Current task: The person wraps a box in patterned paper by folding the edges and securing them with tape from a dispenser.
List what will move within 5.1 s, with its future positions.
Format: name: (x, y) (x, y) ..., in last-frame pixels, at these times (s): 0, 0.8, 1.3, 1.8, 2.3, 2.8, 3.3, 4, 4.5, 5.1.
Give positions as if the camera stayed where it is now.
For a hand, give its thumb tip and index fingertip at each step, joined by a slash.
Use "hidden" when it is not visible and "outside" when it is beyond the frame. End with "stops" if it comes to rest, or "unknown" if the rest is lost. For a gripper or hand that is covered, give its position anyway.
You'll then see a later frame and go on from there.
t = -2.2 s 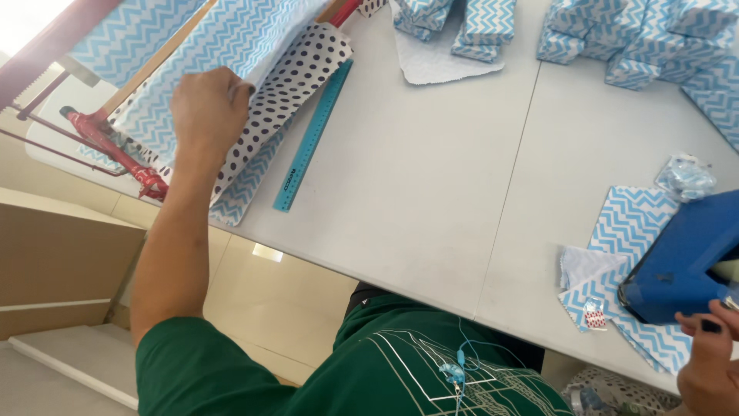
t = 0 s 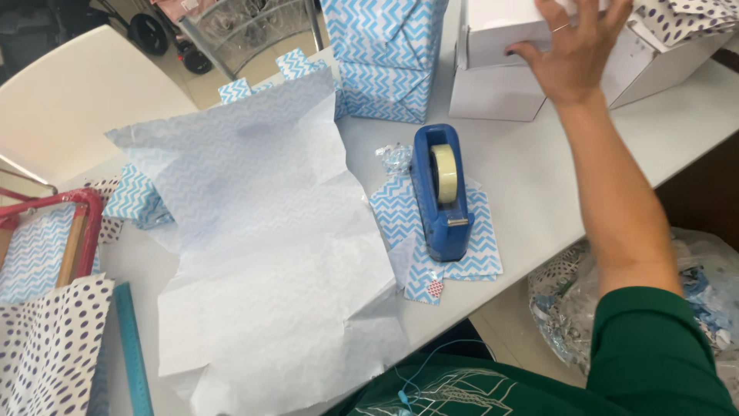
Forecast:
blue chevron wrapping paper sheet: (271, 248) (320, 330) (337, 379) (337, 379) (337, 379) (326, 376) (346, 365) (345, 366) (346, 358) (327, 337)
white cardboard box: (514, 25) (360, 227) (290, 296) (288, 287) (286, 280) (286, 280) (305, 282) (301, 281) (268, 242) (268, 242)
left hand: outside/(259, 373) outside (250, 374)/(224, 329) (262, 380)/(236, 340) outside/(227, 403) outside outside/(251, 365) outside/(253, 364) outside outside
right hand: (503, 42)/outside (406, 246)/(404, 258) (369, 315)/(379, 242) (385, 299)/(377, 263) (453, 319)/(405, 311) (490, 321)/(468, 332) (408, 315)/(385, 273) (405, 319)/(385, 289) (511, 328)/(448, 339) (448, 251)/(454, 255)

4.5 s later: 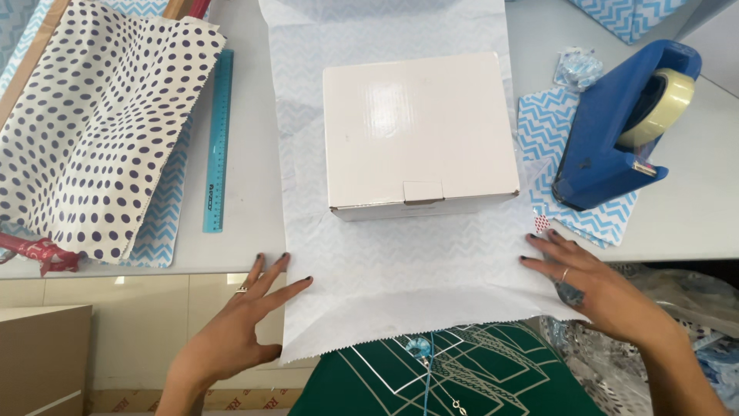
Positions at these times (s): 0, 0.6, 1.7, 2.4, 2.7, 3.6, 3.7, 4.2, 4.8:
blue chevron wrapping paper sheet: (416, 231) (423, 201) (422, 136) (412, 133) (412, 132) (408, 144) (404, 132) (388, 147) (380, 151)
white cardboard box: (419, 133) (419, 133) (419, 133) (419, 133) (419, 133) (431, 79) (446, 77) (451, 97) (427, 95)
left hand: (271, 341)/(315, 281) (248, 223)/(257, 219) (428, 212)/(422, 149) (450, 208)/(446, 143) (447, 202)/(440, 137) (369, 170)/(410, 121) (325, 139)/(380, 99) (360, 215)/(310, 151) (365, 192)/(303, 151)
right hand: (583, 291)/(519, 267) (598, 185)/(599, 193) (562, 98)/(583, 101) outside (446, 25)/(440, 12) (492, 43)/(496, 42) (535, 13)/(519, 25) (543, 70)/(479, 84) (505, 97)/(443, 93)

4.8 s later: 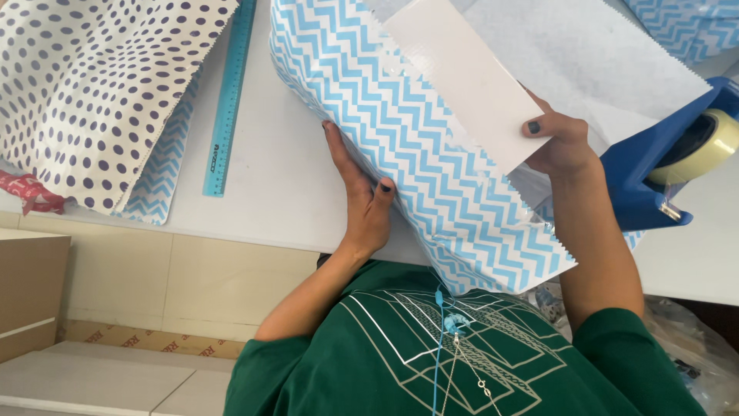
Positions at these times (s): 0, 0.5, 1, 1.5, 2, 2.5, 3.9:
blue chevron wrapping paper sheet: (416, 144) (388, 147) (358, 143) (282, 144) (282, 144) (282, 144) (395, 147)
white cardboard box: (468, 87) (445, 105) (416, 111) (395, 120) (401, 129) (399, 124) hidden
left hand: (390, 183)/(327, 125) (347, 137)/(307, 80) (302, 94)/(257, 24) (349, 268)/(296, 165) (359, 234)/(330, 164) (180, 215)/(127, 210) (406, 180)/(380, 81)
right hand: (553, 109)/(485, 88) (499, 152)/(478, 110) (488, 84)/(488, 54) (425, 70)/(400, 59) (430, 93)/(423, 61) (520, 89)/(579, 38) (404, 123)/(445, 138)

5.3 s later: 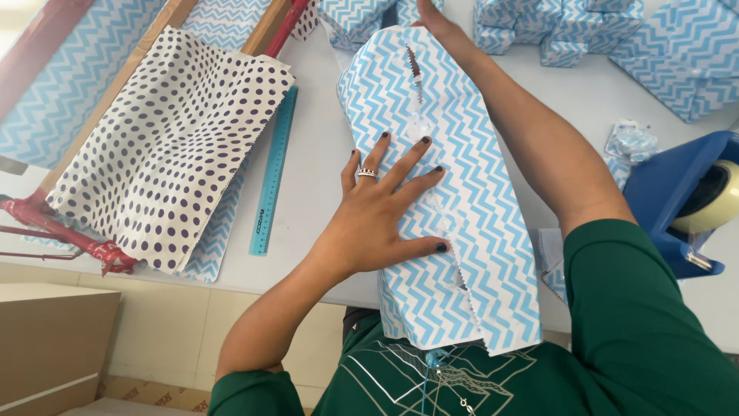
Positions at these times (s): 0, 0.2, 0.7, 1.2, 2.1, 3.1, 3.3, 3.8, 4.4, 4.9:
blue chevron wrapping paper sheet: (439, 191) (442, 182) (449, 186) (455, 198) (491, 216) (473, 212) (469, 212) (456, 201) (422, 185) (454, 163)
left hand: (446, 246)/(443, 173) (445, 244)/(441, 169) (449, 236)/(443, 167) (400, 174)/(381, 126) (474, 221)/(428, 118) (466, 244)/(449, 126) (470, 258)/(454, 146) (427, 184)/(418, 123) (448, 184)/(432, 98) (479, 168)/(473, 97)
right hand: (423, 1)/outside outside/(455, 19) (494, 111)/(490, 80) (494, 163)/(509, 105) (503, 156)/(523, 107) (462, 225)/(450, 155) (461, 229)/(448, 156) (460, 227)/(447, 156) (460, 237)/(484, 104) (476, 214)/(506, 82)

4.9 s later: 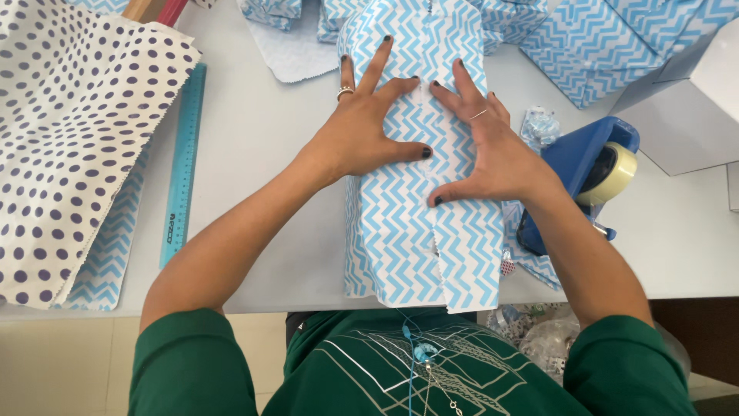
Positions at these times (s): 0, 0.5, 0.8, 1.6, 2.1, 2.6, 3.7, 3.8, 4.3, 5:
blue chevron wrapping paper sheet: (421, 156) (425, 152) (429, 150) (444, 156) (450, 146) (447, 145) (446, 159) (446, 156) (448, 165) (445, 172)
piece of clear tape: hidden hidden hidden hidden hidden (611, 235) (596, 248) (620, 232) (457, 92) (450, 99)
left hand: (428, 157)/(417, 83) (418, 134)/(418, 81) (420, 134)/(420, 72) (449, 126)/(441, 78) (460, 119)/(450, 73) (455, 120)/(447, 73) (455, 126)/(445, 74) (452, 130)/(446, 75) (456, 139)/(447, 75) (454, 140)/(444, 74)
right hand: (429, 205)/(454, 67) (411, 207)/(441, 58) (416, 208)/(436, 59) (635, 212)/(640, 198) (622, 225)/(611, 226) (579, 253)/(574, 249) (576, 258)/(585, 262) (601, 239)/(616, 240) (459, 96)/(465, 89) (475, 128)/(456, 118)

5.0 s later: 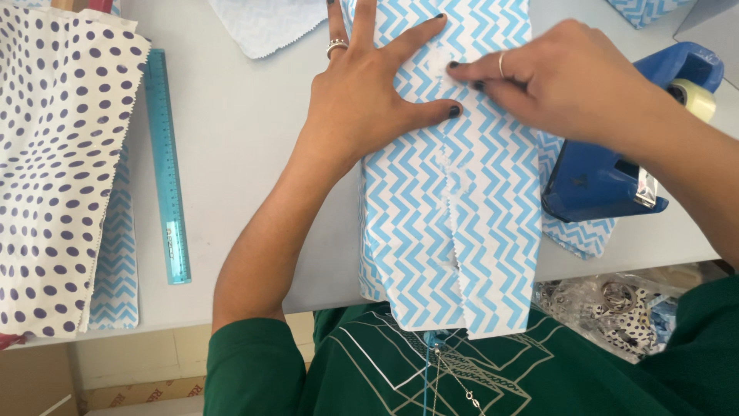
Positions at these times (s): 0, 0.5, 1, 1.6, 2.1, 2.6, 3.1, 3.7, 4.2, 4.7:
blue chevron wrapping paper sheet: (447, 150) (446, 159) (456, 143) (461, 122) (463, 118) (462, 119) (471, 133) (466, 155) stops
piece of clear tape: (442, 64) (447, 49) (447, 49) (447, 49) (447, 49) (447, 49) (447, 49) hidden hidden hidden
piece of clear tape: hidden hidden hidden hidden (652, 184) (627, 219) (574, 228) (496, 196) (464, 157) (460, 151)
left hand: (456, 108)/(437, 16) (411, 144)/(386, 52) (444, 172)/(453, 123) (464, 219)/(482, 169) (464, 216)/(479, 167) (462, 212)/(476, 164) (463, 218)/(477, 157) (495, 194)/(483, 193) (461, 134)/(446, 144) (444, 132)/(426, 129)
right hand: (484, 86)/(458, 73) (505, 191)/(496, 123) (506, 154)/(499, 91) (666, 191)/(640, 181) (673, 184)/(660, 183) (636, 234)/(626, 249) (584, 227)/(580, 240) (512, 199)/(509, 203) (482, 176)/(474, 169) (477, 177)/(482, 172)

